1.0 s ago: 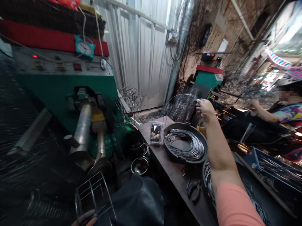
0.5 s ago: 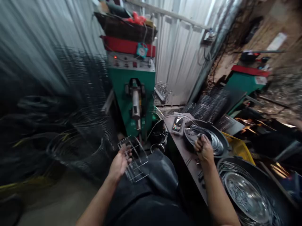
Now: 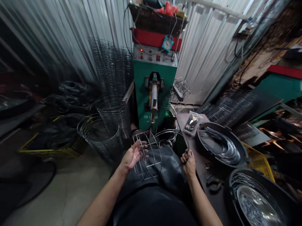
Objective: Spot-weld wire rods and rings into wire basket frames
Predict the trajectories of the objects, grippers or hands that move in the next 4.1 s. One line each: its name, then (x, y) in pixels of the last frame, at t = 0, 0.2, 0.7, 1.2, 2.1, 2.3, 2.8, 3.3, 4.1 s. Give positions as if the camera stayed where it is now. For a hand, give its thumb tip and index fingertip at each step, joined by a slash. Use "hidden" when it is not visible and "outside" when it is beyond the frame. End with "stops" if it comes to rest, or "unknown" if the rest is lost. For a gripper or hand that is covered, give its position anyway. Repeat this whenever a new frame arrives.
round wire basket frame: (147, 155) (147, 155) (145, 154) (140, 154) (144, 139) (145, 137) (145, 134) stops
curved wire handle rods: (168, 131) (169, 133) (161, 163) (152, 153) (160, 130) (160, 126) (160, 124) stops
left hand: (140, 141)/(145, 142) (141, 142)/(143, 142) (147, 145)/(142, 146) (142, 145)/(140, 145) (145, 134)/(143, 134) (146, 131)/(143, 132) (147, 128)/(145, 129) (148, 125)/(146, 127) (148, 124)/(145, 126)
right hand: (189, 150)/(186, 152) (188, 151)/(185, 154) (181, 162)/(174, 169) (166, 157)/(163, 156) (172, 132)/(172, 132) (170, 129)/(170, 130) (170, 127)/(169, 128) (169, 126)/(168, 126) (169, 125)/(168, 126)

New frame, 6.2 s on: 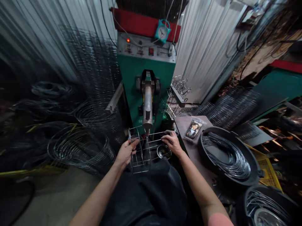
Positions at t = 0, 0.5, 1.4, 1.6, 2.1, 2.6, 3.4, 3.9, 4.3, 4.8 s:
round wire basket frame: (139, 149) (140, 147) (139, 146) (138, 146) (132, 170) (136, 193) (142, 188) (126, 182) (133, 171) (138, 156)
curved wire handle rods: (156, 137) (155, 134) (155, 132) (155, 132) (160, 147) (176, 159) (179, 178) (164, 166) (151, 161) (151, 145)
left hand: (140, 141)/(137, 141) (140, 138)/(138, 138) (140, 135)/(137, 135) (141, 134)/(138, 135) (132, 156)/(128, 157) (121, 220)/(122, 186) (132, 210)/(129, 196) (122, 178)/(120, 172) (129, 156)/(129, 154) (134, 139)/(135, 141)
right hand: (163, 139)/(161, 139) (163, 136)/(161, 136) (161, 133)/(160, 134) (161, 133)/(160, 134) (146, 181)/(147, 170) (155, 167)/(151, 173) (178, 160)/(174, 154) (184, 173)/(181, 164) (159, 159)/(158, 157) (154, 142)/(155, 143)

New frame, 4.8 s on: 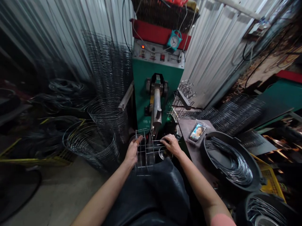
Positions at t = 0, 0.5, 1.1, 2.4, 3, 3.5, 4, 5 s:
round wire basket frame: (145, 153) (147, 149) (147, 149) (147, 145) (137, 160) (148, 197) (141, 222) (142, 213)
curved wire handle rods: (157, 143) (159, 138) (163, 137) (159, 133) (161, 147) (161, 153) (163, 129) (151, 142)
left hand: (142, 136)/(142, 138) (144, 132)/(144, 135) (145, 137)/(144, 137) (144, 132)/(143, 133) (129, 149)/(130, 150) (106, 150)/(110, 143) (144, 137)/(145, 128) (143, 149)/(147, 142)
right hand: (160, 140)/(160, 142) (161, 135)/(162, 137) (168, 139)/(169, 141) (162, 132)/(164, 135) (173, 152)/(173, 150) (173, 161)/(171, 159) (175, 141)/(174, 132) (163, 149)/(158, 142)

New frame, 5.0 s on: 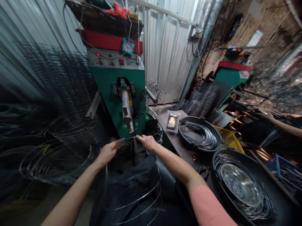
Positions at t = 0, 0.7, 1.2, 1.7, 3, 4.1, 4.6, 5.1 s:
round wire basket frame: (132, 198) (140, 198) (142, 189) (137, 190) (135, 191) hidden hidden (118, 199)
curved wire handle rods: (128, 138) (130, 136) (131, 132) (130, 132) (131, 131) hidden hidden (130, 145)
short wire piece: hidden hidden hidden hidden hidden hidden (227, 177) (203, 162)
left hand: (121, 145)/(125, 140) (123, 142)/(126, 139) (123, 136)/(127, 133) stops
right hand: (142, 140)/(136, 137) (141, 138)/(136, 135) (142, 133)/(136, 131) unknown

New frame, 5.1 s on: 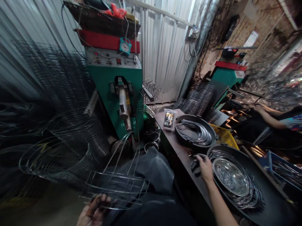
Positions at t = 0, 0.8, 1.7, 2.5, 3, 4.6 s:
round wire basket frame: (115, 190) (114, 160) (115, 158) (116, 154) (115, 152) hidden
curved wire handle rods: (126, 141) (133, 134) (128, 133) (128, 131) (128, 130) hidden
short wire piece: (197, 156) (148, 143) (131, 133) (130, 130) (129, 128) hidden
left hand: (102, 195)/(98, 194) (118, 168)/(107, 166) (112, 161)/(107, 161) (114, 155)/(109, 156) (113, 151)/(109, 152) unknown
right hand: (197, 157)/(196, 157) (149, 144)/(150, 147) (131, 132)/(132, 137) (130, 130)/(132, 134) (130, 127)/(131, 132) (167, 147)/(164, 146)

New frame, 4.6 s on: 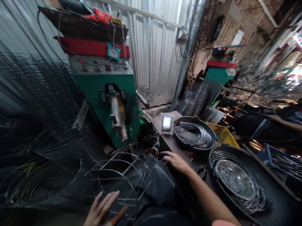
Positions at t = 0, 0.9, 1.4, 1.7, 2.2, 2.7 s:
round wire basket frame: hidden (114, 180) (112, 183) (108, 182) (110, 177) (111, 173)
curved wire handle rods: hidden (136, 147) (131, 150) (127, 148) (126, 144) (124, 143)
short wire piece: hidden hidden (141, 152) (131, 148) (127, 143) (125, 141)

